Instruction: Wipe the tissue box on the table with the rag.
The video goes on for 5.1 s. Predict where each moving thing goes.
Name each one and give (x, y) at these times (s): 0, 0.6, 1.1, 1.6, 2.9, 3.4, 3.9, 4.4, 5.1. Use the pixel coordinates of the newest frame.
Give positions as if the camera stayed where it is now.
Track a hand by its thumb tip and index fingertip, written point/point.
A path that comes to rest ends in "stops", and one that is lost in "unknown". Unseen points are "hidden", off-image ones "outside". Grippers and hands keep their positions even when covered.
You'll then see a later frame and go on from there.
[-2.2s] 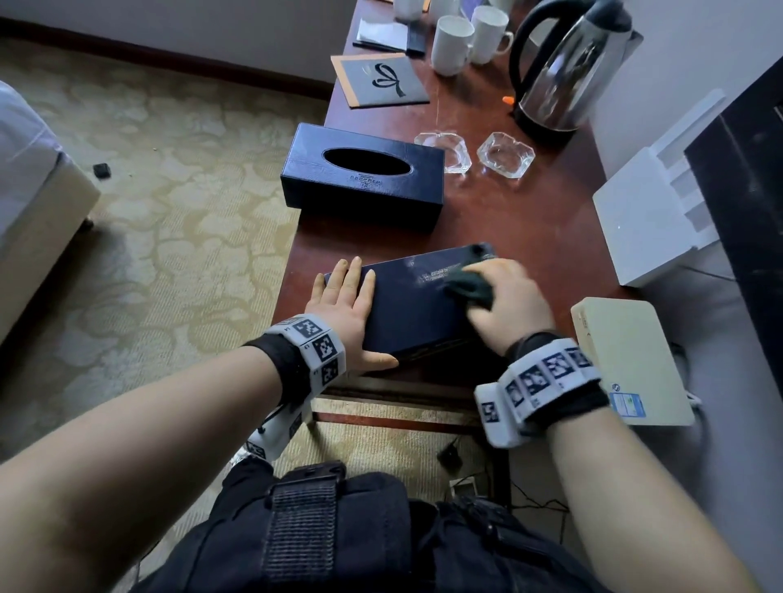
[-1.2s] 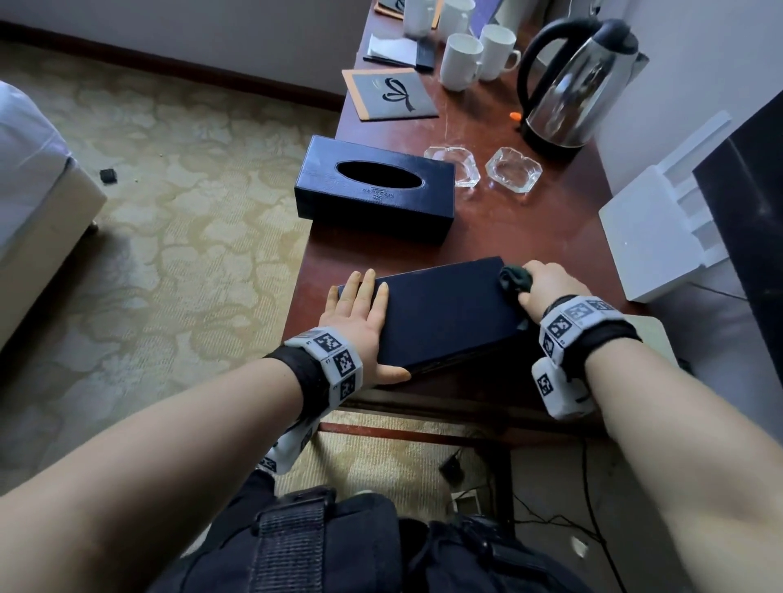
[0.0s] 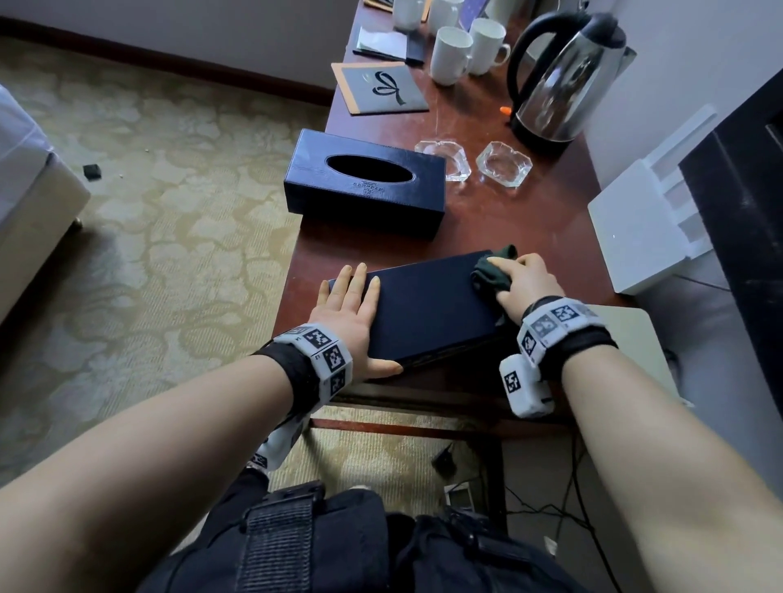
dark navy tissue box: (422, 312) (411, 310) (412, 314) (366, 250) (385, 247) (379, 247) (385, 248) stops
dark green rag: (492, 273) (429, 318) (482, 299) (407, 217) (359, 243) (369, 211) (460, 208) (466, 204) (473, 202)
left hand: (400, 366)/(375, 274) (392, 380)/(374, 275) (363, 364)/(384, 276) (322, 266)/(335, 224) (318, 289)/(318, 245) (339, 278)/(334, 215) (337, 276)/(331, 226) stops
right hand: (501, 292)/(487, 259) (440, 351)/(416, 313) (484, 323)/(483, 280) (397, 229)/(405, 213) (364, 264)/(352, 248) (345, 244)/(361, 198) (460, 218)/(457, 199) (467, 211)/(465, 198) (472, 212)/(475, 198)

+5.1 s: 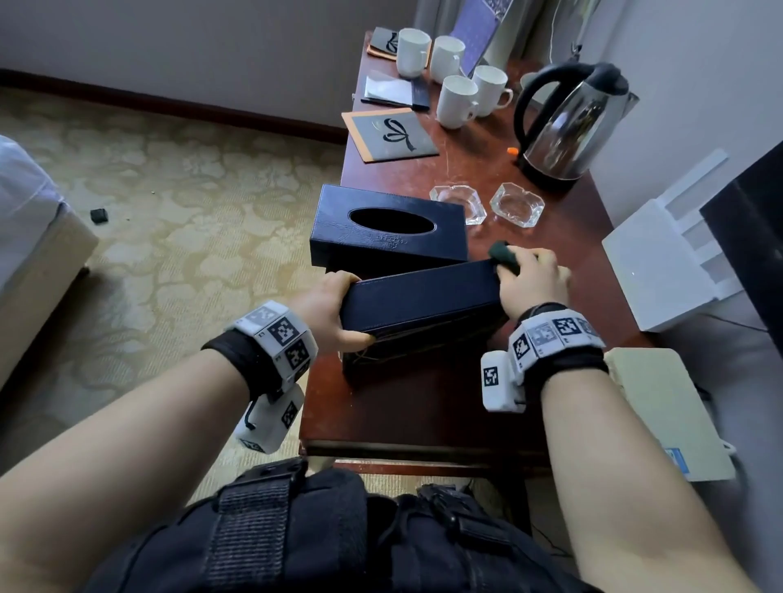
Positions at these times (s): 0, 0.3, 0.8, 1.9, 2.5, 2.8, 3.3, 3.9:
dark navy tissue box: (423, 309) (431, 307) (420, 311) (435, 268) (457, 282) (455, 281) (454, 282) (427, 275)
dark green rag: (503, 256) (410, 272) (458, 262) (562, 198) (536, 249) (513, 202) (552, 180) (505, 228)
left hand: (369, 339)/(360, 288) (379, 340)/(361, 290) (375, 342)/(361, 295) (431, 257)/(442, 182) (488, 260)/(482, 194) (489, 259)/(485, 191) (486, 262)/(486, 184) (434, 263)/(441, 209)
right hand: (503, 267)/(503, 251) (390, 300)/(385, 268) (440, 274)/(441, 258) (547, 195)/(568, 156) (534, 270)/(508, 241) (516, 205)/(495, 182) (541, 192)/(522, 163) (508, 261)/(479, 239)

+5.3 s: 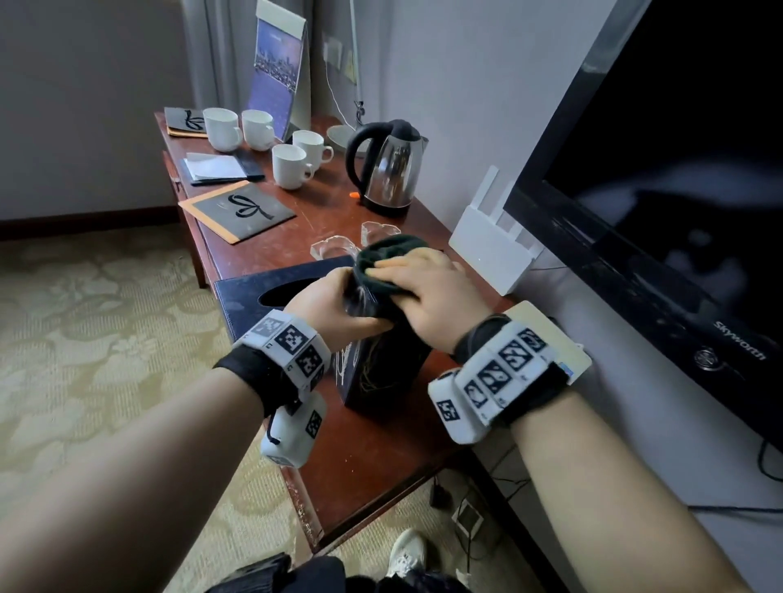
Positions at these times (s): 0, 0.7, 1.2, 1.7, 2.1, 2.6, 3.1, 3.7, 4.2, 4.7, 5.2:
dark navy tissue box: (382, 345) (390, 336) (393, 337) (386, 332) (351, 336) (338, 360) (327, 364) (323, 367) stops
dark green rag: (384, 260) (426, 256) (422, 255) (427, 256) (463, 299) (418, 321) (392, 324) (389, 335) (428, 303) (364, 319) (366, 348)
left hand: (395, 322)/(375, 282) (387, 319)/(367, 272) (397, 321)/(371, 275) (375, 373)/(349, 319) (345, 372)/(332, 299) (343, 383)/(334, 325) (324, 375)/(307, 317) (325, 371)/(308, 315) (326, 368)/(306, 313) (327, 370)/(307, 314) (326, 371)/(298, 318)
right hand: (393, 287)/(366, 265) (440, 259)/(410, 243) (427, 266)/(404, 253) (429, 270)/(413, 245) (459, 296)/(454, 274) (417, 325)/(413, 312) (401, 333)/(388, 320) (395, 350)/(382, 340) (365, 349)/(326, 304) (363, 329)/(378, 283) (379, 363)/(356, 338)

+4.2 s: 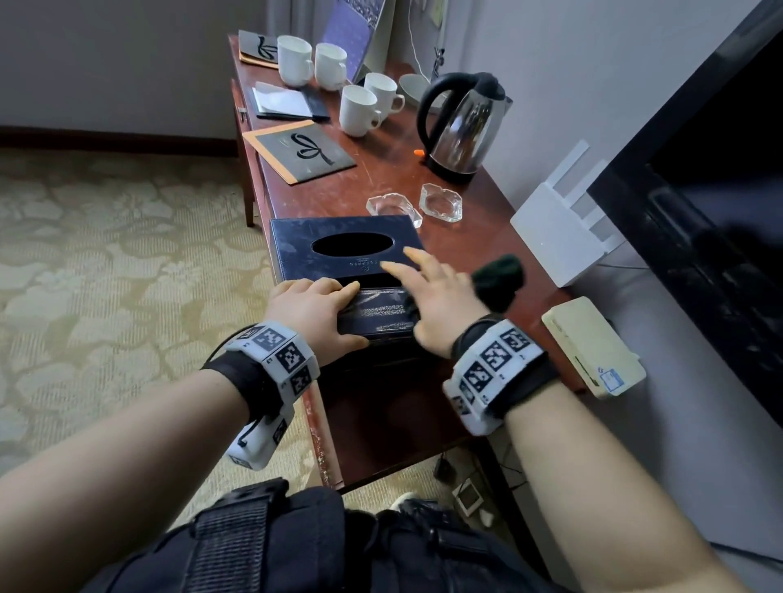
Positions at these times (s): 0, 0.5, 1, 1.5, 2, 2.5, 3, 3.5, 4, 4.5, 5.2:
dark green rag: (495, 281) (419, 286) (418, 316) (403, 317) (364, 313) (391, 300) (383, 284) (357, 286) (340, 293) (331, 300) (319, 307)
left hand: (374, 329)/(362, 268) (375, 331)/(362, 270) (373, 332)/(353, 272) (373, 332)/(354, 274) (372, 330)/(355, 275) (373, 331)/(354, 273) (320, 358)/(296, 294) (319, 364)/(297, 302) stops
right hand: (417, 317)/(384, 263) (416, 296)/(440, 250) (429, 335)/(409, 304) (412, 336)/(396, 299) (384, 329)/(368, 289) (410, 319)/(394, 280) (398, 299)/(384, 260) (374, 299)/(350, 262) (349, 295)/(317, 266) (345, 300)/(309, 279) (350, 318)/(315, 278)

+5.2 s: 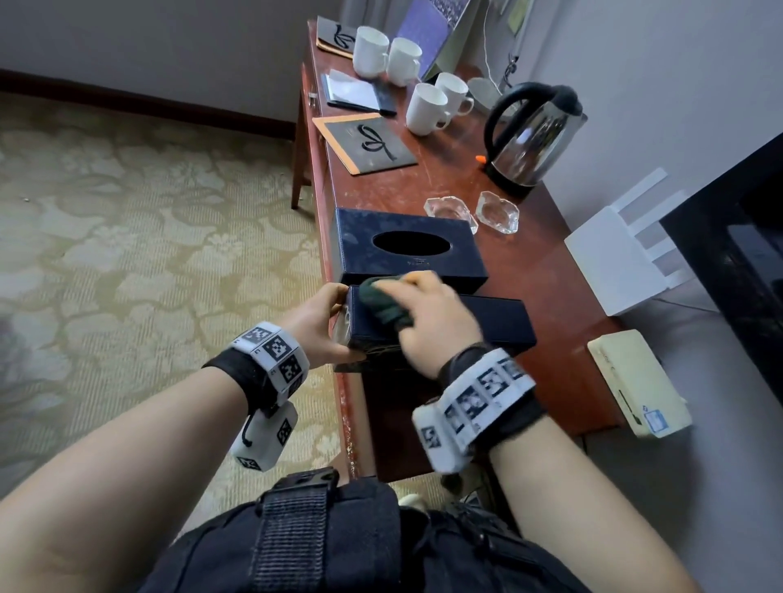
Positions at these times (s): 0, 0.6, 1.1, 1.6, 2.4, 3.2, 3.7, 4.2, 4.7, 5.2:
dark navy tissue box: (438, 328) (432, 327) (432, 331) (442, 290) (450, 306) (452, 308) (447, 304) (450, 310) (456, 312) (466, 312)
dark green rag: (383, 302) (422, 290) (540, 300) (561, 257) (518, 229) (504, 229) (509, 220) (543, 235) (567, 265) (576, 291)
left hand: (374, 356)/(359, 297) (368, 358)/(360, 298) (365, 366)/(354, 302) (408, 300)/(411, 215) (435, 298)/(434, 214) (454, 298)/(440, 216) (432, 295)/(427, 204) (436, 294)/(430, 200) (442, 288)/(453, 202) (502, 293)/(528, 222)
right hand: (412, 318)/(382, 273) (445, 312)/(418, 268) (548, 317)/(545, 281) (564, 275)/(574, 224) (516, 237)/(514, 208) (517, 231)/(492, 207) (522, 225)/(503, 201) (554, 240)/(536, 211) (584, 268)/(565, 239) (587, 296)/(573, 264)

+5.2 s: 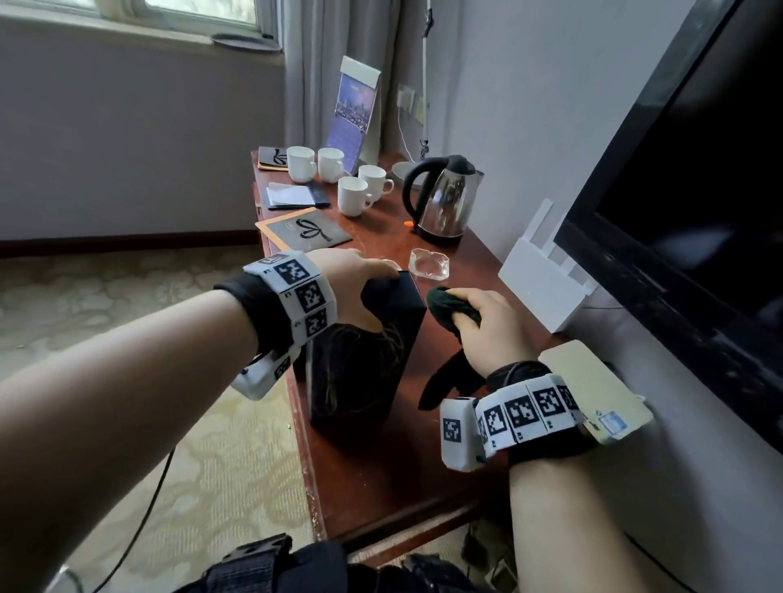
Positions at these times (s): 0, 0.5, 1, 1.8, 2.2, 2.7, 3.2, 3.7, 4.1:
dark navy tissue box: (361, 348) (409, 377) (372, 429) (380, 431) (382, 431) (392, 430) (390, 428) stops
dark green rag: (450, 311) (493, 323) (345, 383) (301, 430) (317, 461) (361, 449) (429, 415) (447, 374) (335, 407)
left hand: (382, 325)/(397, 264) (397, 345)/(361, 295) (341, 467)/(300, 433) (337, 502)/(305, 441) (339, 503)/(302, 438) (358, 482)/(310, 405) (355, 482)/(316, 414) (358, 480)/(309, 409) (357, 481)/(294, 416)
right hand: (459, 312)/(442, 289) (498, 325)/(486, 301) (357, 385)/(341, 370) (317, 451)/(289, 440) (341, 474)/(310, 467) (378, 475)/(350, 457) (410, 447)/(389, 424) (448, 382)/(443, 360) (356, 415)/(335, 401)

